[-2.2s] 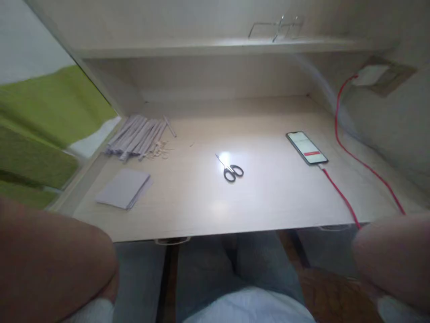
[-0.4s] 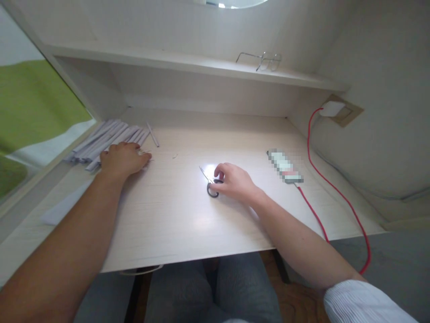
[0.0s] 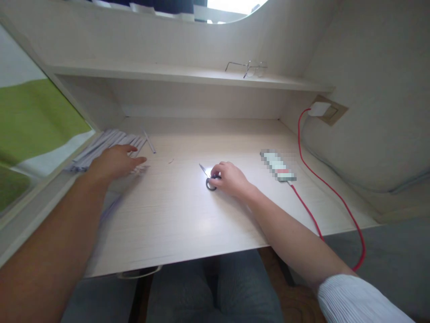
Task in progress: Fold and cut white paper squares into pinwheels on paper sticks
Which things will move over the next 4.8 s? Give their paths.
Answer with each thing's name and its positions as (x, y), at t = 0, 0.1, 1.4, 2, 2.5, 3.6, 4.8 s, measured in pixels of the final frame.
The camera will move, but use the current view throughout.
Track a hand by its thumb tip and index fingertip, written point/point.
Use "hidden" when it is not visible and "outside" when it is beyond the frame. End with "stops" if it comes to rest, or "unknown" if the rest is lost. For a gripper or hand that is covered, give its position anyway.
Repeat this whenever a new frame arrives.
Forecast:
black-handled scissors: (210, 179) (210, 179) (210, 179) (210, 179) (210, 179) (225, 160) (213, 155)
white paper square: (110, 202) (110, 202) (87, 215) (85, 213) (81, 215) (141, 137) (200, 157)
right hand: (212, 180)/(213, 179) (212, 179)/(213, 178) (216, 174)/(214, 175) (216, 174)/(214, 173) (215, 174)/(214, 174) (226, 162)/(223, 158) (212, 165)/(216, 167)

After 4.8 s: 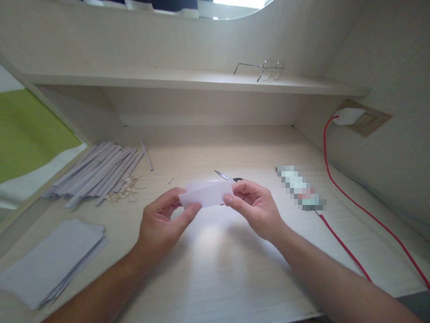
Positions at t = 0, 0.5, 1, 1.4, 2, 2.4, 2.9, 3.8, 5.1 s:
white paper square: (207, 194) (208, 201) (208, 204) (209, 204) (210, 206) (216, 211) (213, 211) (215, 216) (206, 207)
left hand: (199, 204)/(195, 199) (204, 210)/(191, 190) (205, 213)/(198, 206) (205, 211)/(200, 209) (205, 211)/(202, 217) (211, 221)/(202, 237) (211, 218)/(207, 230) (214, 222)/(202, 240) (206, 210)/(203, 225)
right hand: (223, 199)/(227, 199) (224, 199)/(234, 198) (225, 198)/(234, 194) (226, 197)/(233, 189) (226, 194)/(229, 187) (227, 193)/(228, 185) (223, 197)/(223, 197) (223, 196)/(224, 199) (207, 227)/(211, 233)

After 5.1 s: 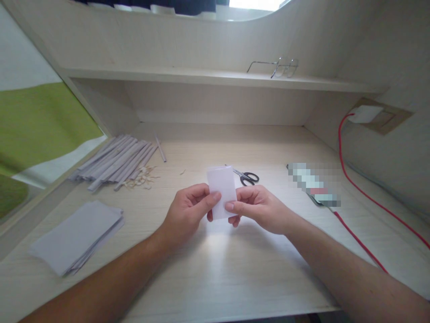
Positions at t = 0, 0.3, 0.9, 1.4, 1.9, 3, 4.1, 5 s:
black-handled scissors: (243, 176) (243, 176) (243, 176) (243, 176) (243, 176) (243, 176) (247, 182) (239, 196)
white paper square: (222, 191) (225, 204) (225, 209) (220, 202) (217, 193) (215, 193) (217, 206) (212, 203)
left hand: (222, 193)/(218, 208) (224, 199)/(223, 212) (225, 200)/(228, 210) (221, 193)/(214, 210) (216, 187)/(210, 205) (214, 183)/(210, 200) (218, 193)/(212, 206) (213, 188)/(207, 202)
right hand: (224, 208)/(225, 217) (228, 198)/(229, 208) (233, 190)/(231, 203) (227, 199)/(230, 216) (225, 205)/(230, 220) (222, 216)/(226, 228) (253, 187)/(253, 190) (235, 207)/(240, 207)

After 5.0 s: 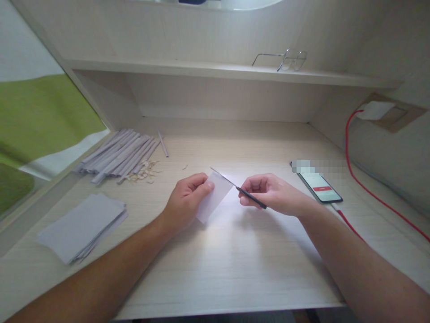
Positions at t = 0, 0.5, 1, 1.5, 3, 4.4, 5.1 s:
black-handled scissors: (242, 191) (242, 191) (245, 182) (247, 172) (251, 178) (246, 172) (246, 172)
white paper square: (214, 197) (214, 198) (214, 197) (213, 180) (216, 197) (222, 189) (222, 190)
left hand: (215, 183)/(209, 196) (215, 184)/(209, 197) (215, 183)/(208, 196) (215, 179)/(211, 178) (219, 183)/(219, 188) (217, 180)/(220, 181) (218, 179)/(223, 178)
right hand: (237, 203)/(242, 203) (238, 203)/(245, 204) (242, 190)/(251, 194) (238, 180)/(243, 186) (257, 184)/(260, 185) (234, 188)/(233, 196) (234, 194)/(231, 197)

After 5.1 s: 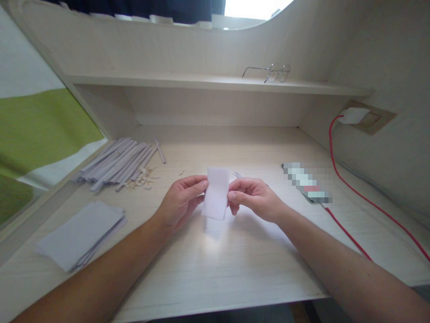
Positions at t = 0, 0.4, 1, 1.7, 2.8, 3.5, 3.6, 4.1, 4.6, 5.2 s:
white paper square: (216, 193) (216, 196) (225, 202) (222, 193) (224, 191) (224, 184) (222, 182) (216, 194) (216, 192) (229, 203)
left hand: (212, 183)/(217, 181) (212, 185)/(208, 180) (221, 193)/(217, 193) (216, 192)/(219, 192) (214, 188)/(215, 184) (213, 184)/(210, 192) (211, 183)/(208, 190) (210, 184)/(211, 184) (212, 186)/(209, 186) (228, 206)/(226, 205)
right hand: (227, 196)/(225, 199) (227, 198)/(225, 200) (224, 199)/(224, 201) (225, 192)/(227, 191) (229, 189)/(225, 187) (237, 180)/(239, 164) (243, 179)/(240, 159) (237, 196)/(227, 200) (229, 197)/(230, 200) (232, 188)/(231, 193)

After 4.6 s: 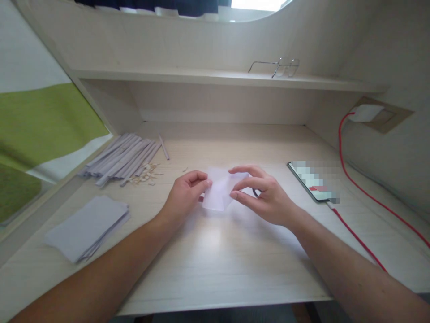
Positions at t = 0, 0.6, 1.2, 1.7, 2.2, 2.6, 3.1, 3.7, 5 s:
white paper square: (220, 189) (233, 201) (235, 203) (231, 210) (226, 194) (226, 192) (226, 190) (226, 190) (230, 183)
left hand: (216, 183)/(212, 183) (232, 204)/(230, 203) (234, 210)/(236, 206) (230, 198)/(231, 204) (222, 188)/(222, 191) (220, 185)/(221, 189) (218, 183)/(220, 189) (220, 186)/(220, 189) (219, 183)/(219, 196)
right hand: (233, 195)/(234, 198) (236, 185)/(236, 191) (237, 186)/(239, 191) (233, 193)/(237, 196) (238, 177)/(237, 173) (239, 178)/(237, 180) (238, 180)/(236, 181) (237, 179)/(236, 175) (230, 191)/(227, 200)

